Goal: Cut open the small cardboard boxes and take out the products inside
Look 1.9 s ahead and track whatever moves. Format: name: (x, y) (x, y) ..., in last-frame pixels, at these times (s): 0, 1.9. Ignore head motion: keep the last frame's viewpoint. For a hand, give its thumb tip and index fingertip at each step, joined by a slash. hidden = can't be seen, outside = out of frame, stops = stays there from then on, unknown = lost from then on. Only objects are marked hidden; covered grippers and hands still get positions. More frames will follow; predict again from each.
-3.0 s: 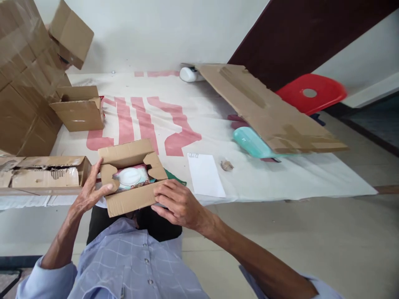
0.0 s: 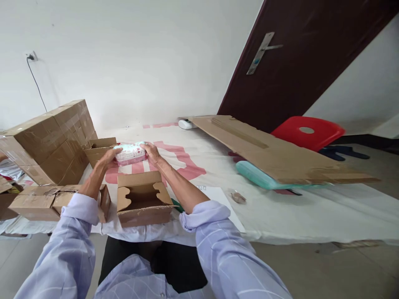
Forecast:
small cardboard box: (143, 200) (107, 169)
left hand: (125, 147)/(123, 150) (112, 186)/(113, 177)
right hand: (138, 142)/(140, 144) (121, 161)/(124, 159)

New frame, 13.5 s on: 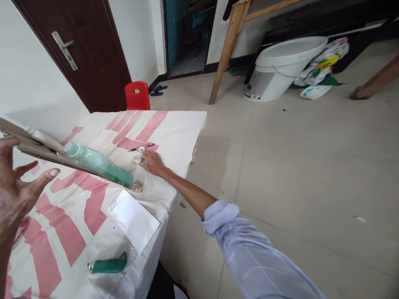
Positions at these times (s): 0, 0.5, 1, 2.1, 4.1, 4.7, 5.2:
large flat cardboard sheet: (58, 149) (54, 154) (45, 161) (67, 148) (86, 164) stops
right hand: (140, 164)/(140, 161) (139, 163)/(139, 158) (137, 170)/(135, 163) (136, 166)/(136, 158) (84, 252)/(83, 246) (82, 248)/(81, 242) (85, 245)/(86, 240)

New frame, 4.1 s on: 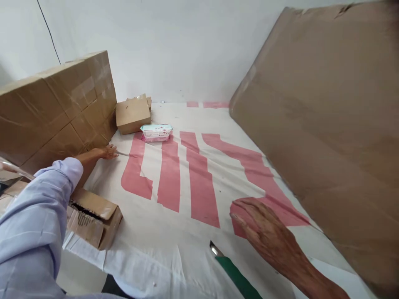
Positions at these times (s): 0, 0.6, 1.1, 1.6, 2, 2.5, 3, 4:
small torn cardboard box: (92, 218) (92, 218) (92, 218) (92, 218) (92, 218) (92, 218) (92, 218) (116, 241)
right hand: (236, 216)/(232, 206) (227, 205)/(224, 197) (230, 206)/(226, 200) (233, 206)/(229, 200) (240, 212)/(236, 207) (245, 221)/(240, 214) (233, 239)/(226, 223) (146, 244)/(144, 217)

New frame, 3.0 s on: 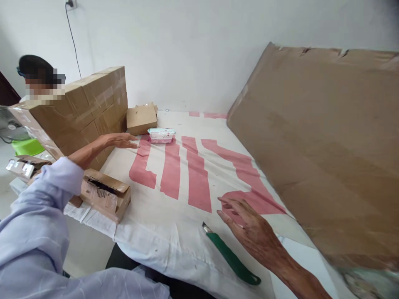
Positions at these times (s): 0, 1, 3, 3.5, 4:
green utility knife: (231, 257) hidden (177, 203) (205, 240) hidden
small torn cardboard box: (105, 194) (129, 209) (146, 217) (147, 211) (147, 211)
left hand: (125, 140)/(121, 136) (103, 203)/(102, 196) (128, 230)/(126, 202) (115, 209)/(123, 194) (118, 215)/(120, 194)
right hand: (220, 210)/(217, 201) (154, 211)/(152, 194) (168, 205)/(178, 209) (205, 242)/(203, 237) (179, 222)/(179, 212)

